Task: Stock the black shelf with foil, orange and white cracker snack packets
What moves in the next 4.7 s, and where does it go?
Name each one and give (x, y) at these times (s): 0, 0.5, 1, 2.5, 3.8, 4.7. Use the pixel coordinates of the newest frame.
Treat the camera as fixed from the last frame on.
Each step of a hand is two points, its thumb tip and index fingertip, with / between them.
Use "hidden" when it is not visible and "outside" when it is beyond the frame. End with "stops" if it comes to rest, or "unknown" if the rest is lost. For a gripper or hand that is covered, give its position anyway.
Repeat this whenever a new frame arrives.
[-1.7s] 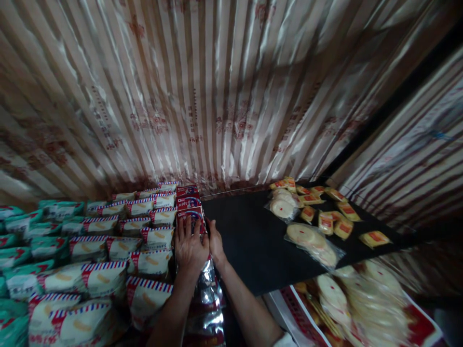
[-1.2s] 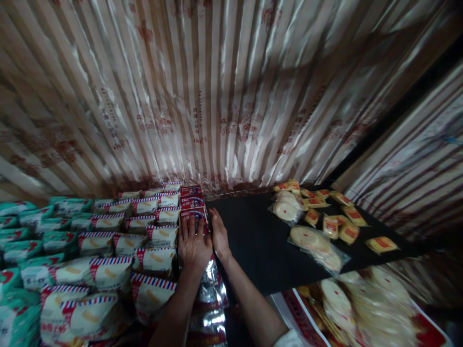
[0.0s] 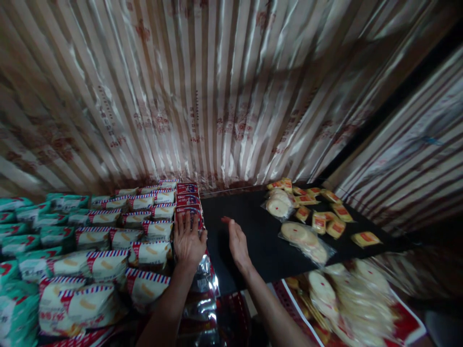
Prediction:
white cracker packet with striped edges: (147, 291) (147, 291) (147, 291) (139, 292) stops
left hand: (203, 230)/(196, 215) (203, 228)/(194, 215) (200, 233)/(210, 227) (202, 312)/(211, 295) (110, 341)/(109, 318) (110, 338)/(113, 312)
right hand: (232, 220)/(222, 220) (246, 241)/(234, 237) (250, 258)/(238, 251) (144, 281)/(140, 281) (159, 245)/(160, 228) (157, 249)/(163, 237)

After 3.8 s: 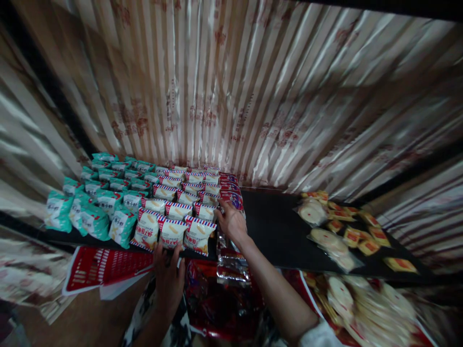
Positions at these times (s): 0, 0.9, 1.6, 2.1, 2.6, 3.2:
left hand: (181, 259)/(182, 245) (181, 258)/(184, 243) (178, 263)/(183, 246) (176, 258)/(179, 241) (178, 253)/(181, 238) (157, 261)/(157, 245)
right hand: (218, 210)/(218, 199) (223, 210)/(224, 204) (206, 259)/(202, 243) (206, 258)/(203, 239) (206, 252)/(203, 235) (206, 268)/(203, 253)

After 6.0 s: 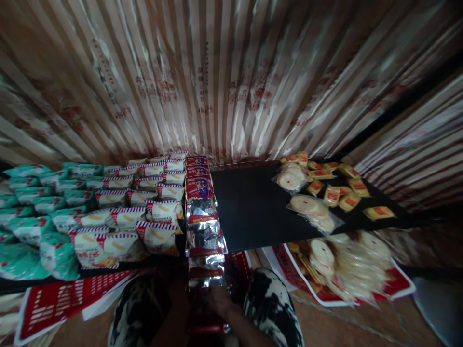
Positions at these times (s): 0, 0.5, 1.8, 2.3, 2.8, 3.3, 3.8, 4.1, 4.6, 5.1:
red and silver foil snack packet: hidden (193, 332) (217, 339) (225, 313) (238, 305) (210, 243) (202, 226) stops

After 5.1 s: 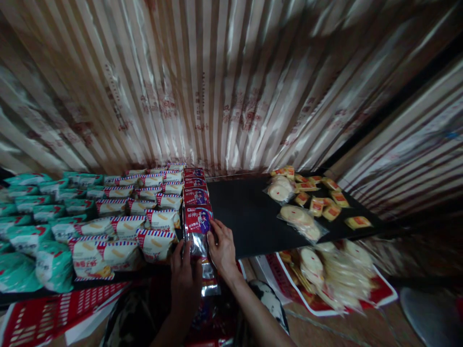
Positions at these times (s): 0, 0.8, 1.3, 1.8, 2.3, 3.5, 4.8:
red and silver foil snack packet: (198, 232) (199, 230) (198, 229) (199, 230) (198, 225) (198, 221) (195, 234)
left hand: (198, 260)/(191, 243) (208, 218)/(202, 203) (207, 219)/(201, 204) (207, 219)/(201, 204) (207, 220)/(201, 204) (204, 218)/(200, 205) (211, 240)/(216, 228)
right hand: (211, 233)/(210, 221) (215, 238)/(214, 227) (215, 234)/(215, 225) (218, 234)/(213, 228) (222, 230)/(213, 227) unknown

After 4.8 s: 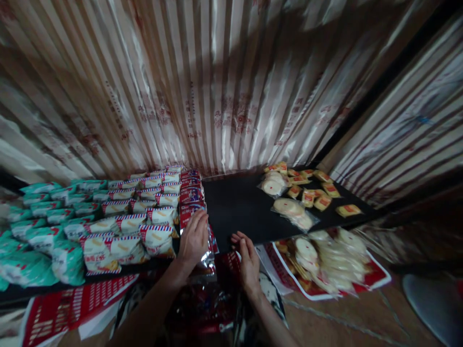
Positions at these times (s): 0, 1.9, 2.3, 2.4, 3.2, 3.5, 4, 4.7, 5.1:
red and silver foil snack packet: hidden hidden hidden (188, 321) (208, 304) (211, 264) (201, 191) (190, 177) (189, 175)

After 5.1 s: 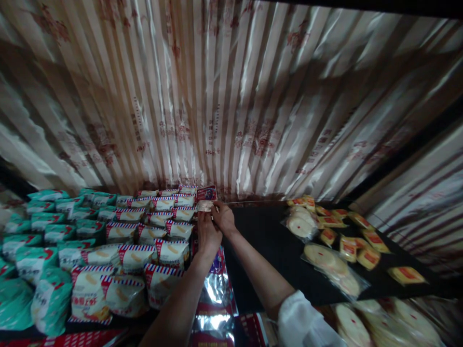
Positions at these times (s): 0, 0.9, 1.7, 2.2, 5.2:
red and silver foil snack packet: (206, 201) (204, 203) (200, 207) (204, 204) (208, 235)
right hand: (214, 207)/(213, 204) (205, 202)/(203, 201) (197, 198)/(197, 197) (207, 192)/(203, 196) outside

